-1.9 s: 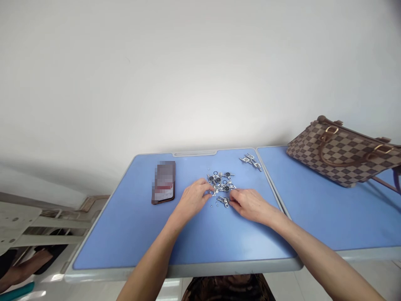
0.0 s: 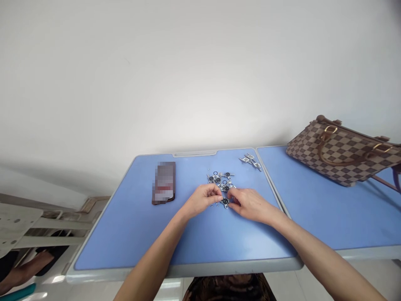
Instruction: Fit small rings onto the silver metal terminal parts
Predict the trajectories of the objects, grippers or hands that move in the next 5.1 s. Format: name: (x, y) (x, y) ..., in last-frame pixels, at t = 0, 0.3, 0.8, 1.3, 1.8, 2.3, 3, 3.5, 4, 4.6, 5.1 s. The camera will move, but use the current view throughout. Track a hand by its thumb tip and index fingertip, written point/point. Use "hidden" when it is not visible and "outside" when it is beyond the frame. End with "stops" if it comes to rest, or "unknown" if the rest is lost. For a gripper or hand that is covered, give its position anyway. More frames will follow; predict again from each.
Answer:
silver terminal part with black center: (225, 201) (224, 203) (225, 203) (227, 201) (230, 196) (229, 193) (229, 193) (229, 193) (229, 193) hidden hidden
silver terminal part with pins: (256, 165) (256, 165) (256, 165) (256, 165) (256, 165) (256, 165) (256, 165) (255, 164) (256, 167) (226, 204) (224, 207)
left hand: (224, 198)/(221, 198) (220, 192)/(218, 192) (213, 189)/(216, 192) (209, 191)/(213, 193) (217, 197)/(224, 197) (220, 208)/(218, 203) (216, 200)/(209, 192) (212, 186)/(212, 184) (211, 186)/(212, 184) (224, 210)/(223, 202) (224, 211)/(226, 205)
right hand: (230, 204)/(230, 200) (228, 200)/(226, 199) (233, 202)/(232, 205) (236, 200)/(236, 203) (239, 194)/(239, 197) (239, 191)/(239, 193) (262, 168)/(260, 169) (256, 169)/(257, 161) (259, 170)/(257, 167) (231, 206)/(228, 205) (243, 195)/(236, 198)

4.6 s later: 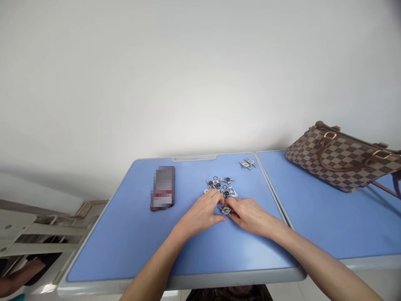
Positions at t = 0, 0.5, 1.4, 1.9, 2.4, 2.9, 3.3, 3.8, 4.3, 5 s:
right hand: (231, 212)/(228, 211) (244, 202)/(236, 205) (232, 198)/(230, 205) (233, 197)/(232, 204) (232, 200)/(230, 206) (233, 201)/(227, 205) (229, 203)/(223, 197) (230, 203)/(223, 202) (228, 203)/(220, 197) (234, 197)/(225, 183)

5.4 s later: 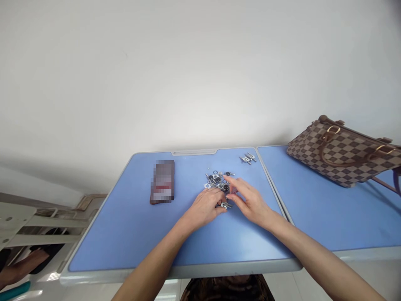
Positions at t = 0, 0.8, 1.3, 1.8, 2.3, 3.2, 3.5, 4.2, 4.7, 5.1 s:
small thin screwdriver: hidden hidden hidden (229, 197) hidden hidden hidden (229, 197) (227, 196) (236, 189)
left hand: (227, 209)/(224, 205) (226, 210)/(224, 205) (226, 209)/(224, 205) (226, 209)/(224, 205) (226, 209)/(224, 205) (226, 208)/(223, 205) (226, 208)/(223, 205) (226, 207)/(223, 205) (231, 219)/(219, 206) (214, 207)/(233, 208)
right hand: (231, 195)/(224, 178) (232, 193)/(223, 185) (231, 194)/(225, 188) (234, 193)/(227, 185) (230, 196)/(221, 186) (230, 201)/(230, 203) (229, 201)/(229, 203) (238, 193)/(233, 196) (229, 196)/(228, 197) (241, 188)/(236, 188)

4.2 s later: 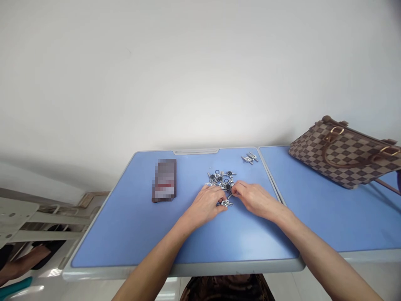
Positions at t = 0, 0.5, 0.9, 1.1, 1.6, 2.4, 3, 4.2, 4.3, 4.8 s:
small thin screwdriver: (230, 196) (228, 195) (237, 188) (235, 190) (229, 195) (230, 194) (228, 196) (228, 195) hidden hidden
left hand: (227, 207)/(225, 204) (232, 218)/(220, 205) (216, 206)/(235, 208) (221, 209)/(232, 212) (225, 207)/(223, 200) stops
right hand: (240, 193)/(235, 196) (230, 195)/(230, 197) (242, 187)/(237, 188) (237, 221)/(242, 220) (238, 197)/(234, 197) (234, 187)/(231, 189) (233, 191)/(224, 181) (234, 189)/(226, 185) (230, 191)/(225, 186) (229, 195)/(221, 186)

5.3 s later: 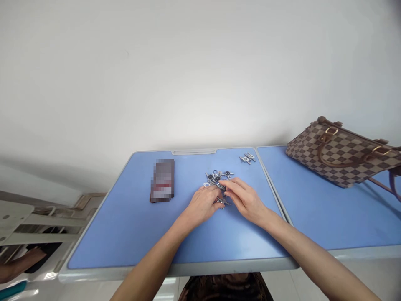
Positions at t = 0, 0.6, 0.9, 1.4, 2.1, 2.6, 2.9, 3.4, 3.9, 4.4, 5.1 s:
right hand: (230, 192)/(219, 182) (231, 193)/(223, 183) (228, 193)/(222, 184) (227, 192)/(222, 183) (228, 196)/(217, 184) (227, 196)/(217, 187) (227, 194)/(220, 183) (231, 192)/(224, 181) (228, 200)/(227, 201) (229, 200)/(227, 202) (232, 198)/(233, 202)

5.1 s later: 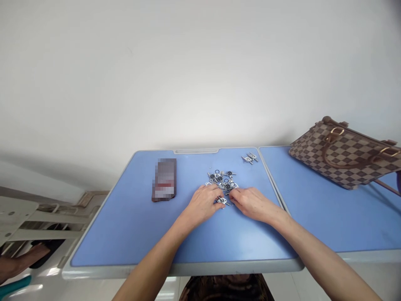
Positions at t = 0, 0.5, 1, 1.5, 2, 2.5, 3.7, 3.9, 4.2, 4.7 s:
small black ring: hidden hidden (216, 200) (216, 200) (219, 201) (221, 201) (208, 189) (204, 185) (204, 181) (206, 181)
left hand: (225, 204)/(223, 201) (224, 205)/(226, 202) (213, 193)/(215, 189) (205, 189)/(207, 191) (221, 199)/(225, 194) (224, 203)/(227, 203) (206, 190)/(211, 189) (204, 186)/(206, 185) (203, 184)/(206, 182) (223, 199)/(226, 203)

